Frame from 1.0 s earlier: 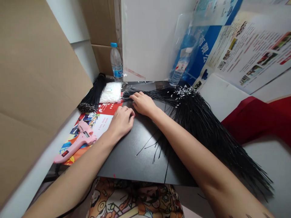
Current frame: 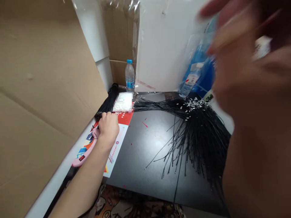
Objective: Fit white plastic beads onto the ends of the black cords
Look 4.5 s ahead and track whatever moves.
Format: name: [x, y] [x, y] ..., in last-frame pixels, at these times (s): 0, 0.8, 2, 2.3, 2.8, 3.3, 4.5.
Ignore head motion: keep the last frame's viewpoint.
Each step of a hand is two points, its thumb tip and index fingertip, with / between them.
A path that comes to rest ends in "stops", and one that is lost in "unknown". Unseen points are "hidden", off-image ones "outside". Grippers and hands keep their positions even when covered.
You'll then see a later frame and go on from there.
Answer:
thin black cord: [152, 115] [144, 135] [156, 127] stops
left hand: [112, 119]/[116, 120] [130, 117]/[133, 118] [154, 127]/[151, 125] [152, 128]/[153, 127] [153, 127]/[150, 124] [155, 127]/[152, 126] [155, 126]/[153, 127]

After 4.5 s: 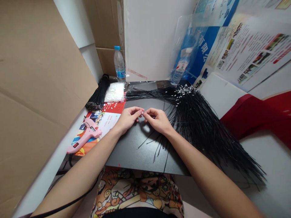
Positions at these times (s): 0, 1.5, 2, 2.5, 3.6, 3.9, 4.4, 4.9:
left hand: [146, 111]/[144, 112] [147, 115]/[146, 114] stops

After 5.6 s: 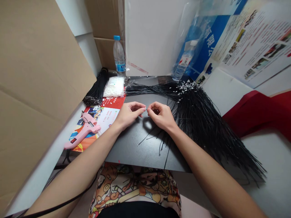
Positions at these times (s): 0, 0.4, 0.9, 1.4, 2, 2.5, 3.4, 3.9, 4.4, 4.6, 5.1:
thin black cord: [148, 110] [149, 111] [148, 110] [149, 101] [203, 122] [198, 114] hidden hidden hidden hidden hidden
thin black cord: hidden hidden hidden hidden hidden hidden [146, 86] [138, 41] [145, 89] [170, 65] [150, 99]
white plastic bead: [146, 108] [146, 109] [146, 108] [137, 101] hidden hidden hidden hidden hidden hidden hidden
left hand: [148, 109]/[146, 108] [150, 110]/[146, 109] [148, 109]/[145, 109] [138, 100]/[136, 100] [140, 108]/[142, 109] [139, 111]/[140, 113] [112, 99]/[118, 100] [114, 99]/[118, 101] [116, 99]/[121, 99] [124, 92]/[129, 92] [149, 99]/[148, 100]
right hand: [148, 110]/[148, 112] [147, 110]/[148, 113] [146, 110]/[146, 113] [154, 107]/[155, 109] [196, 97]/[200, 92] [188, 98]/[188, 94] [126, 90]/[125, 92] [140, 44]/[128, 40] [148, 88]/[141, 92] [169, 69]/[160, 73] [150, 99]/[151, 103]

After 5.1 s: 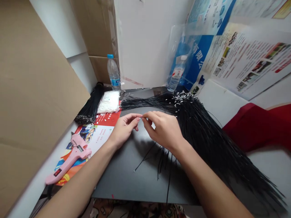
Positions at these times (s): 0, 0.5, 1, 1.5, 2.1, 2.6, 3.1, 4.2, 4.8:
thin black cord: [144, 117] [144, 120] [143, 121] stops
white plastic bead: [140, 117] [141, 120] [139, 120] [140, 121] stops
left hand: [143, 117]/[143, 117] [143, 121]/[141, 118] [141, 121]/[139, 118] [144, 123]/[142, 123] [144, 127]/[142, 128] [142, 123]/[140, 122] [142, 125]/[139, 123] [142, 124]/[140, 122] [143, 125]/[142, 123]
right hand: [144, 118]/[145, 121] [143, 120]/[143, 122] [142, 122]/[142, 124] stops

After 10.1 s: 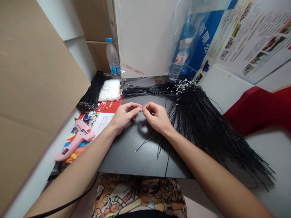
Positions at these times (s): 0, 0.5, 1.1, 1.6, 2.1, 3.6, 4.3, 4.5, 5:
thin black cord: [144, 109] [144, 109] [144, 110] [144, 109] [145, 110] [149, 107] [144, 110] [151, 105] [149, 106]
left hand: [144, 110]/[142, 108] [144, 110]/[142, 108] [144, 110]/[141, 109] [144, 109]/[141, 108] [145, 108]/[142, 107] [139, 109]/[138, 106] [142, 110]/[138, 106] [141, 113]/[141, 110] [146, 121]/[147, 123]
right hand: [143, 110]/[143, 114] [143, 109]/[144, 113] [143, 110]/[145, 113] [141, 110]/[144, 113] [143, 109]/[144, 112] [147, 105]/[148, 108] [143, 108]/[144, 110] [148, 103]/[149, 106] [147, 105]/[148, 108]

